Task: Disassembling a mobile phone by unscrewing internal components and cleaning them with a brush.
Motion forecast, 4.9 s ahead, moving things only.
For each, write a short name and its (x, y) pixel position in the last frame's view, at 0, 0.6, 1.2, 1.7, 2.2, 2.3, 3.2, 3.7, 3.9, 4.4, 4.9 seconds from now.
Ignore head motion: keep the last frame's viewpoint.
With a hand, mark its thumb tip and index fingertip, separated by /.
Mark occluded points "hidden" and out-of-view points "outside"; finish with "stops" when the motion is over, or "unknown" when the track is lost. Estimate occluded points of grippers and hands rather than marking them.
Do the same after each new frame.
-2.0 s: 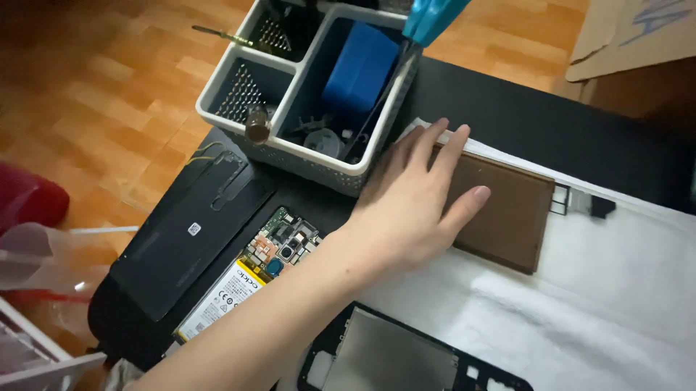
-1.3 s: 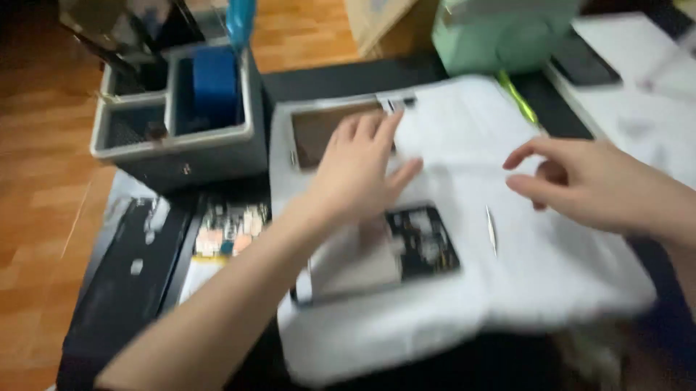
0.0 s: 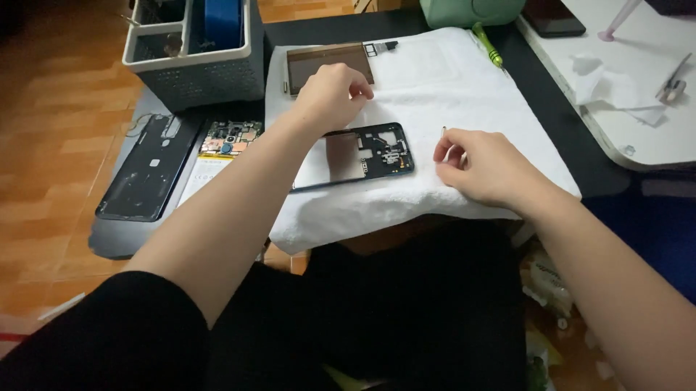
small silver screwdriver: (445, 130) (431, 136) (430, 137) (433, 135) (431, 138) (431, 138) (428, 118) (429, 122) (420, 126) (390, 135) (387, 139)
left hand: (356, 95)/(369, 102) (371, 148)/(390, 148) (351, 79)/(363, 80) (351, 80)/(364, 82) (358, 81)/(363, 82) (365, 82)/(363, 83) (341, 137)/(338, 140) (363, 156)/(356, 149) (369, 160)/(363, 143) (375, 163)/(365, 138) (374, 165)/(363, 138)
right hand: (443, 169)/(441, 169) (442, 140)/(431, 122) (428, 125)/(434, 128) (428, 129)/(433, 132) (426, 131)/(432, 134) (426, 132)/(432, 135) (430, 112)/(429, 117) (429, 115)/(424, 114) (418, 116)/(420, 116) (383, 123)/(386, 132) (371, 134)/(379, 144)

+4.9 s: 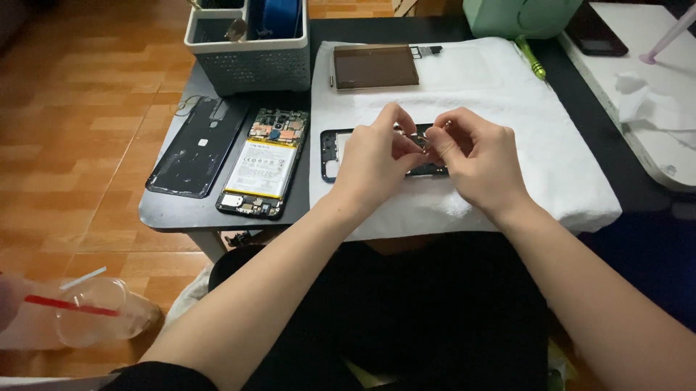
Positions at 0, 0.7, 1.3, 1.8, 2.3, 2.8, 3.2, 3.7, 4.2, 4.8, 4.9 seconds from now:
small silver screwdriver: (437, 135) (437, 134) (448, 130) (462, 127) (457, 122) (447, 131) (439, 138) stops
left hand: (419, 160)/(412, 132) (424, 165)/(424, 136) (428, 161)/(432, 136) (432, 157)/(427, 109) (433, 157)/(419, 110) (392, 151)/(393, 123) (393, 153)/(392, 125) stops
right hand: (424, 128)/(430, 139) (430, 128)/(429, 140) (440, 121)/(437, 139) (445, 116)/(439, 136) (443, 111)/(440, 127) (437, 118)/(438, 134) (428, 130)/(433, 141) (426, 137)/(427, 143) (427, 140)/(423, 143) (426, 136)/(432, 143) (427, 136)/(436, 144)

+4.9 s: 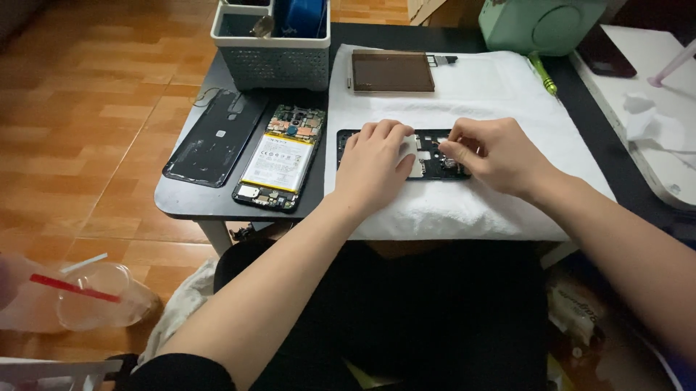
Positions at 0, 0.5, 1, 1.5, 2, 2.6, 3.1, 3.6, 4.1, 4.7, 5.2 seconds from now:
small silver screwdriver: (452, 147) (443, 149) (444, 151) (448, 154) (444, 155) (442, 153) (484, 147) (532, 141) (522, 148) (522, 149) (526, 145)
left hand: (408, 158)/(409, 133) (407, 159)/(408, 135) (406, 160)/(407, 136) (407, 161)/(408, 137) (407, 160)/(408, 139) (407, 160)/(408, 138) (413, 151)/(410, 126) (425, 84)/(426, 76) (422, 84)/(428, 81) (427, 89)/(431, 88) (431, 80)/(434, 77)
right hand: (444, 141)/(451, 150) (440, 144)/(468, 159) (451, 148)/(459, 152) (455, 157)/(462, 152) (437, 147)/(463, 154) (444, 150)/(449, 149) (448, 149)/(461, 157) (522, 134)/(521, 145) (512, 143)/(509, 155) (509, 148)/(511, 150) (512, 144)/(516, 145)

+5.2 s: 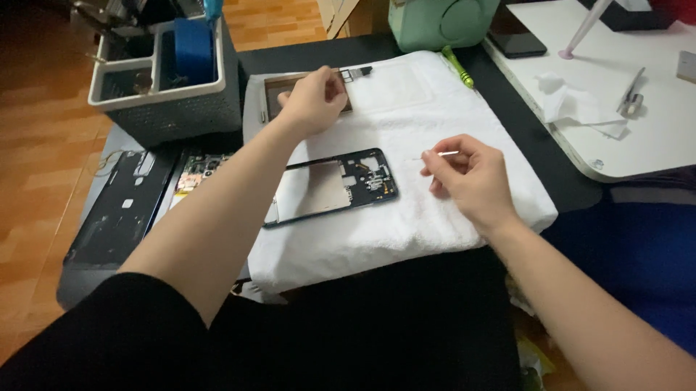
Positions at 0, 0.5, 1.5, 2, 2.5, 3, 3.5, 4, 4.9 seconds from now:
small silver screwdriver: (439, 154) (430, 115) (398, 125) (392, 126) (391, 126) (395, 129) (393, 131) (401, 152) (392, 162)
left hand: (341, 99)/(344, 96) (356, 145)/(349, 125) (364, 144)/(349, 133) (369, 147)/(351, 132) (369, 148)/(351, 137) (375, 149)/(352, 139) (381, 147)/(363, 140) (353, 170)/(352, 154) (371, 182)/(369, 165)
right hand: (425, 156)/(430, 156) (411, 115)/(411, 117) (387, 120)/(387, 125) (381, 119)/(381, 126) (377, 118)/(377, 131) (384, 119)/(381, 133) (384, 119)/(385, 131) (383, 155)/(389, 162) (384, 163)/(382, 166)

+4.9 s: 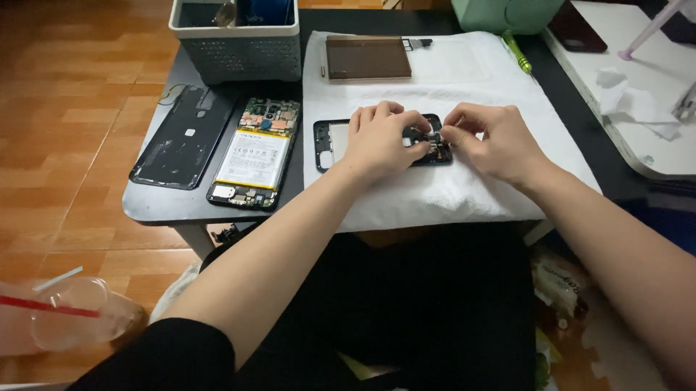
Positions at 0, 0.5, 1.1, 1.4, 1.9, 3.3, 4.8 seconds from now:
small silver screwdriver: (452, 129) (450, 128) (455, 128) (462, 126) (458, 130) (479, 125) (492, 117)
left hand: (428, 146)/(427, 131) (430, 144)/(430, 133) (431, 145)/(431, 134) (430, 144)/(432, 133) (431, 145)/(431, 133) (437, 149)/(442, 150) (442, 118)/(436, 120)
right hand: (444, 128)/(441, 132) (443, 125)/(443, 131) (446, 126)/(447, 129) (451, 123)/(449, 128) (448, 127)/(450, 130) (470, 116)/(467, 127) (482, 105)/(478, 115)

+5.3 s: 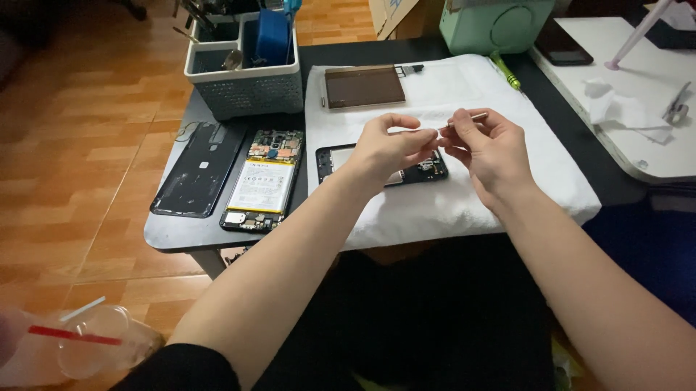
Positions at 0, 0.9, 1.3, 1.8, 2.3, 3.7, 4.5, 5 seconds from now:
small silver screwdriver: (463, 122) (467, 123) (469, 119) (472, 115) (476, 115) (459, 147) (450, 145) (448, 148)
left hand: (433, 130)/(419, 127) (435, 128)/(418, 126) (436, 123)/(418, 123) (441, 123)/(421, 125) (448, 120)/(441, 126) (394, 168)/(409, 170) (393, 169)/(402, 139) (394, 169)/(400, 138)
right hand: (458, 108)/(453, 121) (456, 112)/(452, 125) (459, 107)/(456, 122) (460, 105)/(455, 119) (469, 99)/(460, 116) (449, 140)/(449, 151) (440, 140)/(442, 149) (436, 142)/(440, 150)

